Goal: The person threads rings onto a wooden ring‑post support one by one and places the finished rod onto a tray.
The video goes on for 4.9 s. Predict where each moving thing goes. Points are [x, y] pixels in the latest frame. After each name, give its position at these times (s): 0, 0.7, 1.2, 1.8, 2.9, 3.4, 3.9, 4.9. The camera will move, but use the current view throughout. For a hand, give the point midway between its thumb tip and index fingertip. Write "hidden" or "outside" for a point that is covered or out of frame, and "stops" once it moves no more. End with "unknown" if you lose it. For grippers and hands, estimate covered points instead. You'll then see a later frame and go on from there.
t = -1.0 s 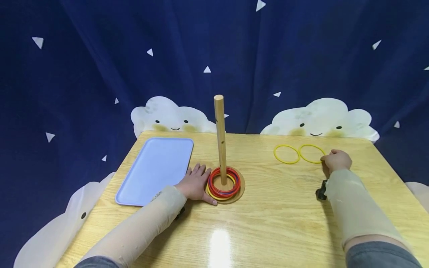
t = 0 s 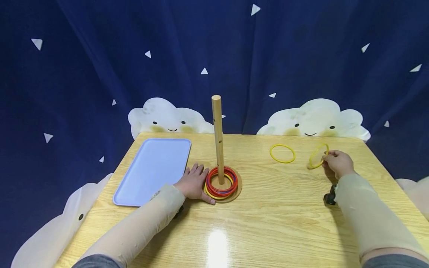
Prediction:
yellow ring: [318, 156] [295, 119] [266, 96] [229, 100] [226, 161] [225, 175] [222, 178] [222, 180]
right hand: [326, 155] [307, 120] [283, 95] [249, 98] [238, 157] [238, 168] [235, 170] [270, 143]

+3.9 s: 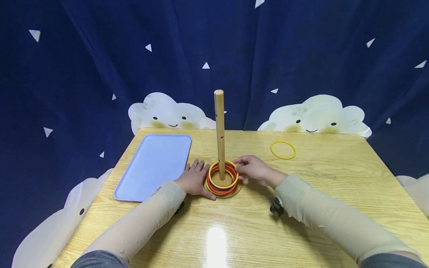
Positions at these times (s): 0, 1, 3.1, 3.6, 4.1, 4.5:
yellow ring: [283, 150] hidden hidden [283, 154] [266, 122] [257, 90]
right hand: [236, 166] [271, 140] unknown

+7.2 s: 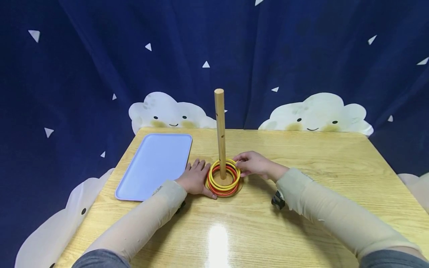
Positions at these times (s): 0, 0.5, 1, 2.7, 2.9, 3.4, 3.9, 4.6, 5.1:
wooden ring post with stacked rings: [223, 155] [223, 155] [223, 155] [222, 154] [224, 153] [236, 142] [246, 135] [247, 145] [251, 148]
light blue tray: [156, 165] [156, 165] [156, 165] [156, 165] [158, 166] [173, 166] [205, 171] [237, 179] [245, 179]
right hand: [235, 163] [237, 160] [230, 146] [222, 146] [224, 143] [239, 130] [248, 123] [249, 133] [253, 135]

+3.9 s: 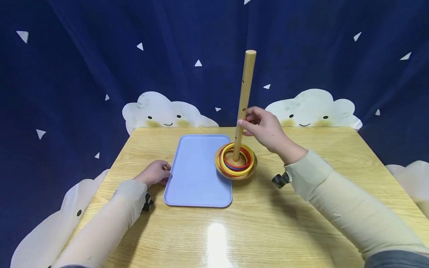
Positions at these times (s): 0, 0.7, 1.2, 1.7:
wooden ring post with stacked rings: [239, 132] [241, 142] [245, 145] hidden
light blue tray: [200, 169] [232, 176] [240, 175] hidden
left hand: [173, 175] [202, 182] [209, 182] unknown
right hand: [241, 120] [243, 129] [246, 132] unknown

